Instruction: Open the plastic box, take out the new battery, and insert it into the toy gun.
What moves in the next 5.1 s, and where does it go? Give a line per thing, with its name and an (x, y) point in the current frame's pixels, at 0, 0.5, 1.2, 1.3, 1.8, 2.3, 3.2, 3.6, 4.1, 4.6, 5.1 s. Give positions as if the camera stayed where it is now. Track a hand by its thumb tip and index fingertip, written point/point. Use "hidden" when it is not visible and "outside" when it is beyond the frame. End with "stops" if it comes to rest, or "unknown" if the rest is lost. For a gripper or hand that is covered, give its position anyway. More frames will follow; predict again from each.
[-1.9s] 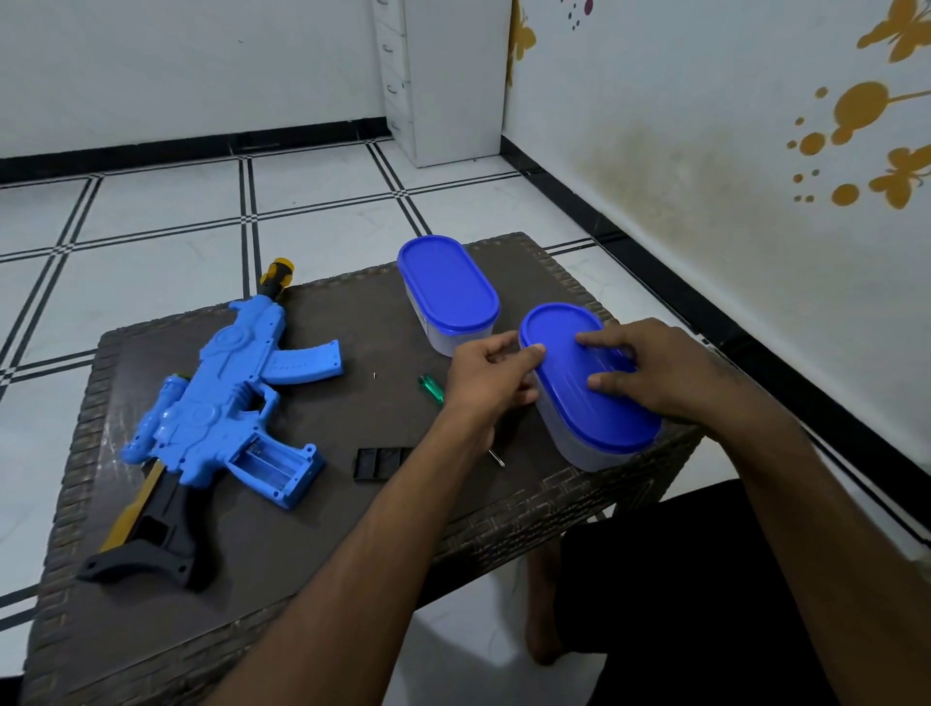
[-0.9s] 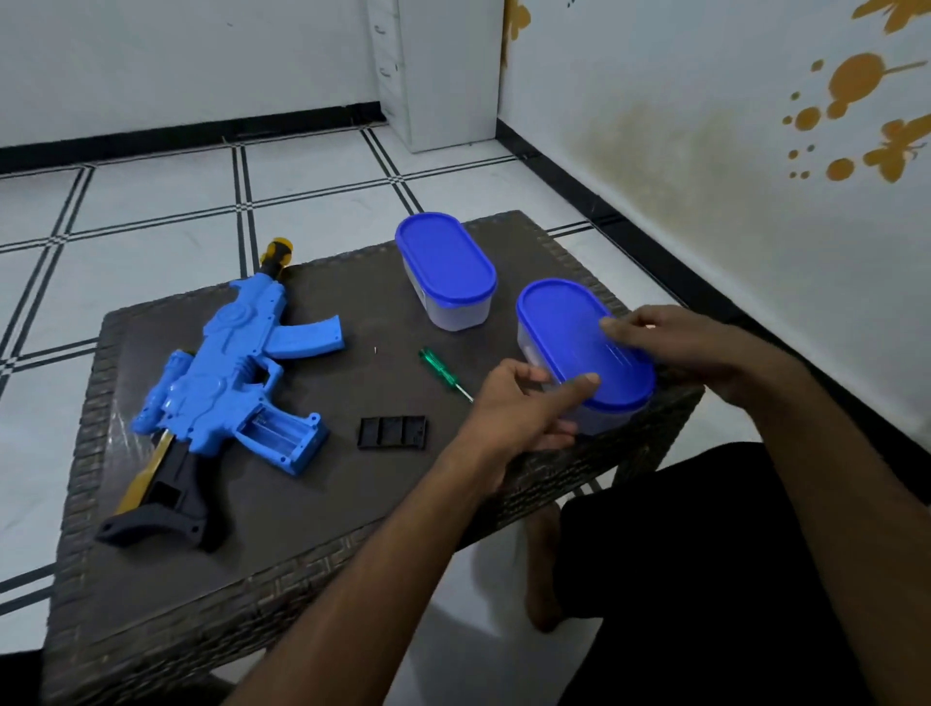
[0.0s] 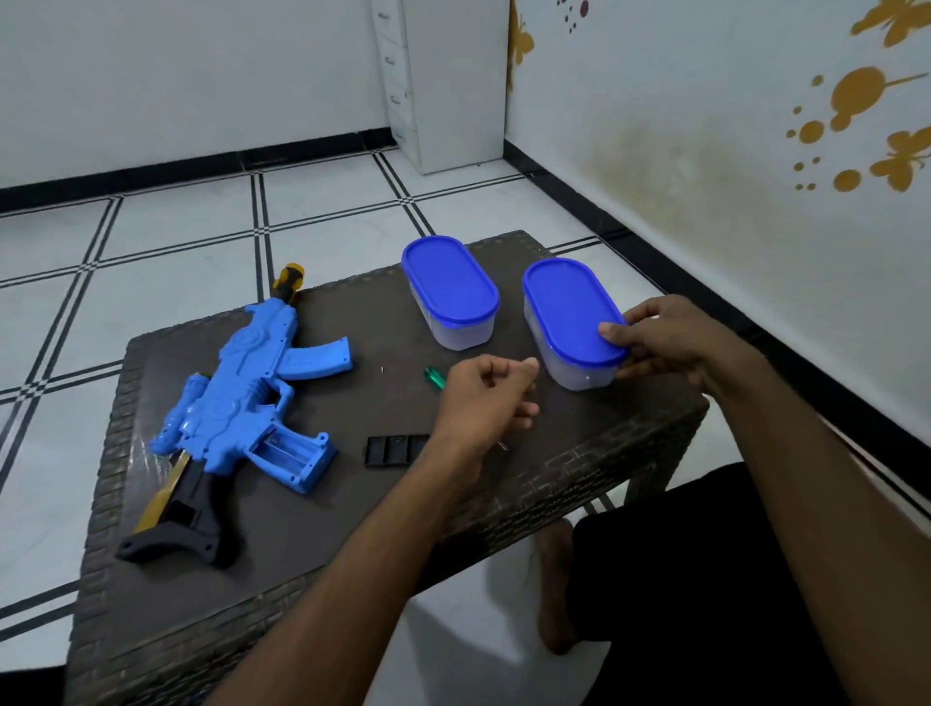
closed plastic box with blue lid: (573, 322) (517, 251) stops
clear plastic battery box: (451, 303) (451, 303) (462, 323) (483, 343) (551, 374) (557, 361) (559, 354) (562, 355) (583, 346) (552, 352) (537, 356)
blue oval lid: (449, 280) (449, 280) (458, 298) (481, 318) (550, 351) (558, 341) (560, 319) (522, 283) (496, 359) (529, 374) (529, 374)
red AA battery: hidden hidden hidden hidden hidden hidden hidden (578, 376) (594, 372) (570, 376) (552, 366)
left hand: (535, 356)/(531, 375) (407, 335)/(415, 338) (390, 347)/(400, 344) (396, 348)/(405, 342) (485, 343)/(488, 340) (586, 361)/(522, 350) (617, 372)/(502, 305) (548, 293)/(533, 353) (480, 368)/(497, 373) (474, 381)/(474, 397) (496, 352)/(502, 395)
right hand: (595, 334)/(611, 333) (536, 253)/(553, 263) (457, 340)/(470, 278) (505, 361)/(488, 285) (603, 335)/(626, 331) (559, 296)/(578, 304) (558, 298)/(586, 280) (586, 270)/(590, 283) (610, 325)/(613, 343) (572, 324)/(573, 336) (555, 314)/(567, 303)

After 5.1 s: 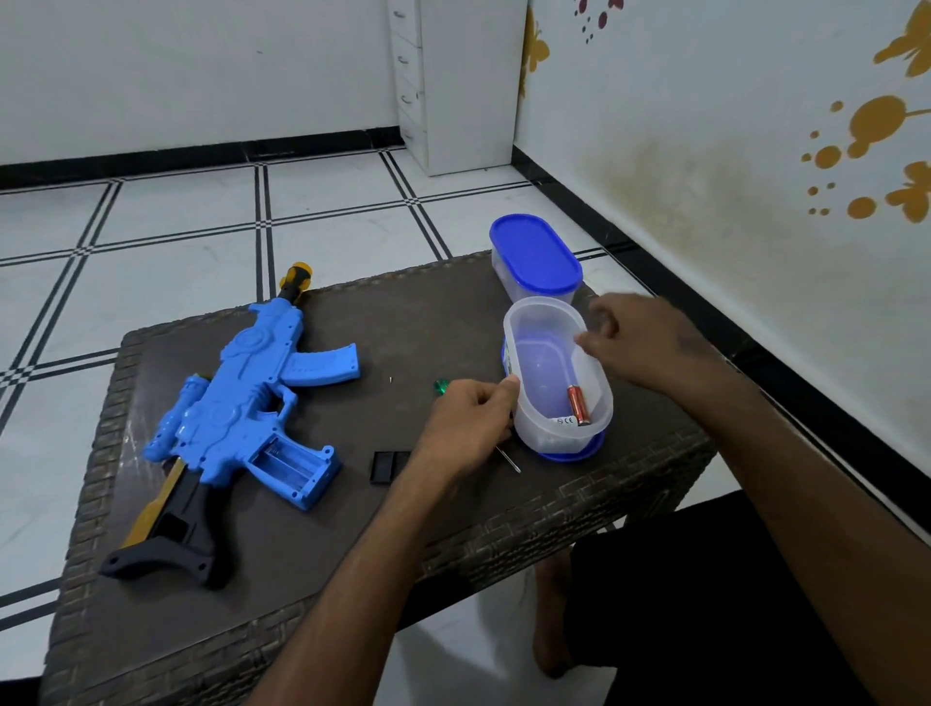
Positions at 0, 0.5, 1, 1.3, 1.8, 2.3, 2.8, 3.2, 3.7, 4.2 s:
white AA battery: hidden hidden (558, 406) (555, 398) (556, 381) (503, 337) (400, 404) (377, 400) (292, 440) (284, 450)
white AA battery: hidden hidden hidden (556, 408) (557, 394) (492, 353) (388, 421) hidden hidden hidden
left hand: (516, 372)/(518, 416) (534, 366)/(531, 414) (533, 377)/(541, 411) (541, 371)/(542, 414) (511, 359)/(516, 404) (382, 346)/(402, 346) (295, 459)/(281, 417) (275, 493)/(272, 410) stops
right hand: (578, 335)/(589, 323) (561, 412)/(544, 394) (563, 420)/(547, 404) (558, 413)/(543, 389) (558, 391)/(555, 378) (498, 361)/(497, 339) (393, 421)/(399, 404) (372, 402)/(365, 393) (289, 455)/(285, 431) (296, 447)/(283, 428)

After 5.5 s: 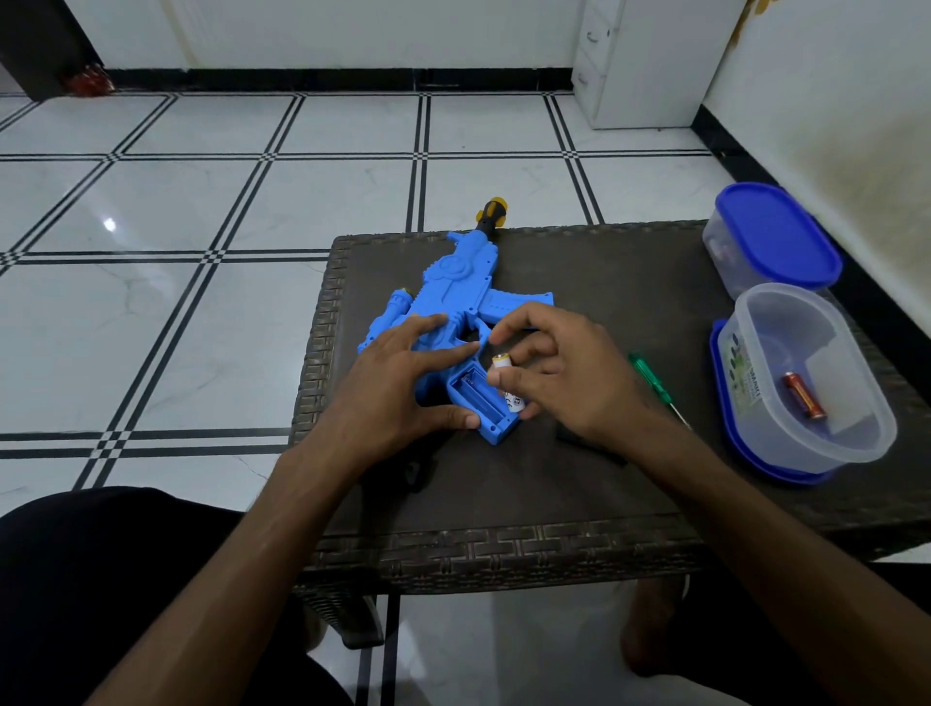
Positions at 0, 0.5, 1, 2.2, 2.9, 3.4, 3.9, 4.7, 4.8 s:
white AA battery: (508, 383) (501, 397) (493, 397) hidden hidden hidden hidden hidden hidden
white AA battery: hidden hidden hidden (602, 374) (583, 356) (495, 374) (509, 365) (478, 381) (473, 383)
right hand: (491, 371)/(496, 346) (484, 375)/(501, 355) (490, 405)/(477, 383) (455, 381)/(465, 359) (577, 357)/(569, 343) (494, 371)/(504, 353) (499, 363)/(505, 321) (477, 384)/(483, 352) (472, 377)/(479, 363)

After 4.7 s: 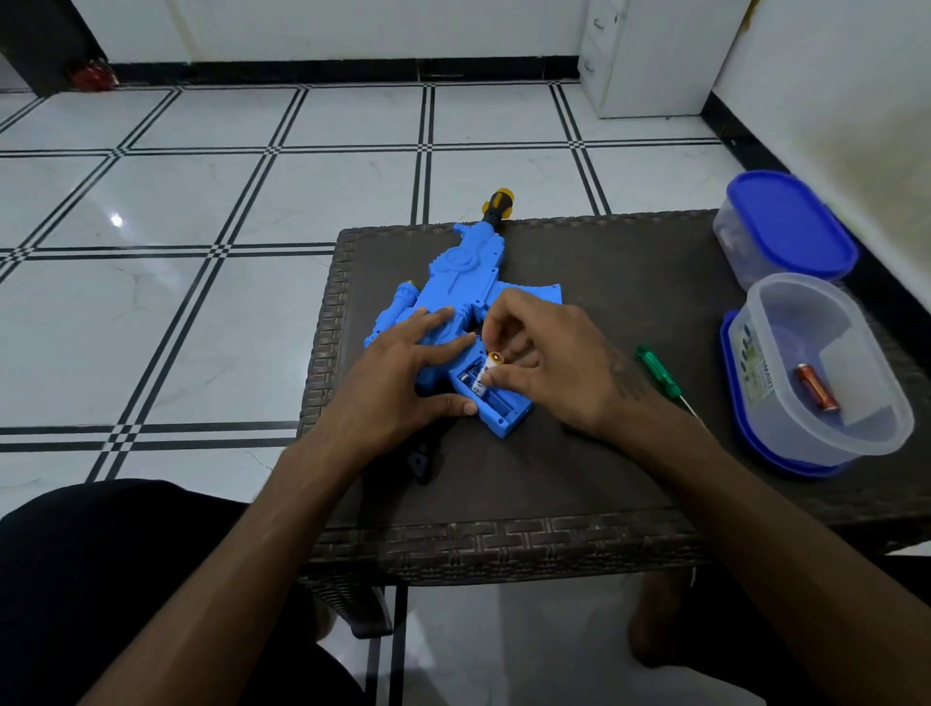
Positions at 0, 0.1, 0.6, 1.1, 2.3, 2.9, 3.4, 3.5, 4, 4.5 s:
white AA battery: (486, 374) (480, 376) (483, 394) (487, 395) (512, 396) stops
red AA battery: (816, 387) (816, 387) (816, 387) (816, 387) (823, 318) (554, 367) (535, 390) (528, 387) stops
left hand: (479, 407)/(472, 330) (480, 407)/(473, 331) (476, 406)/(474, 330) (479, 409)/(474, 331) (508, 410)/(504, 333) stops
right hand: (484, 377)/(491, 345) (479, 370)/(487, 356) (475, 383)/(462, 381) (511, 393)/(464, 383) (806, 339)/(810, 297) (545, 378)/(551, 356) (538, 402)/(522, 389) (529, 408)/(518, 377) (519, 398)/(525, 361) (533, 392)/(527, 378)

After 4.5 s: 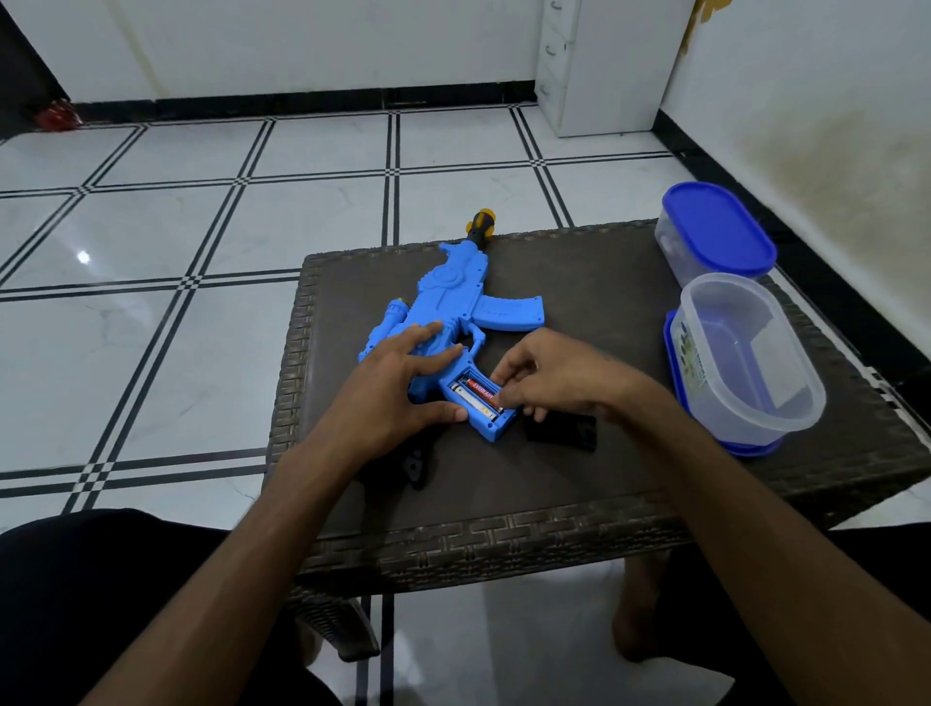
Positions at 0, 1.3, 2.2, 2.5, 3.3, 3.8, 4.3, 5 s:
black battery cover: (560, 429) (529, 412) (520, 428) (519, 426) (518, 428) (517, 426) (493, 407) (485, 402)
right hand: (492, 396)/(487, 384) (545, 416)/(550, 398) (532, 432)/(532, 417) (531, 427)/(528, 415) (533, 433)/(527, 414) (533, 427)/(529, 412) (505, 422)/(496, 391) (504, 428)/(470, 383)

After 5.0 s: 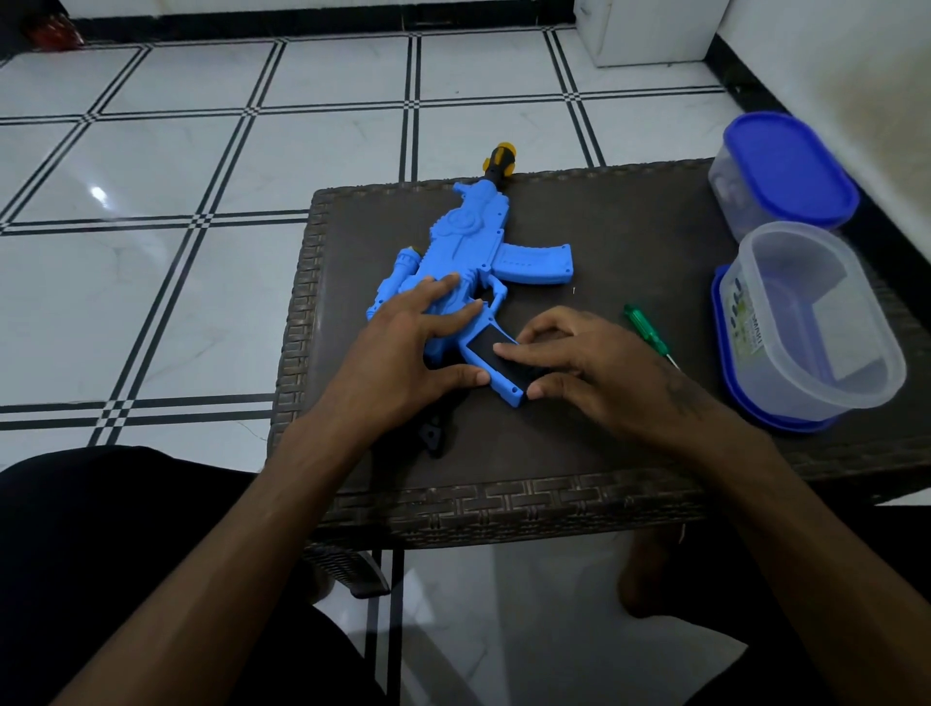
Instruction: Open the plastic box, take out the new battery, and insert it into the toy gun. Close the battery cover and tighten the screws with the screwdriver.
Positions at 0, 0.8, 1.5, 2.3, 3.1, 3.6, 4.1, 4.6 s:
tiny metal screw: (573, 290) (573, 290) (570, 288) (535, 364) stops
green-handled screwdriver: (666, 354) (666, 354) (666, 354) (666, 354) (666, 354) (605, 298) (600, 250) (574, 256)
right hand: (527, 389)/(493, 338) (603, 301)/(592, 287) (571, 279)/(573, 285) (538, 364)/(539, 362) (597, 323)/(589, 309) (595, 323)/(575, 287) (589, 250)/(606, 208) (565, 263)/(587, 210)

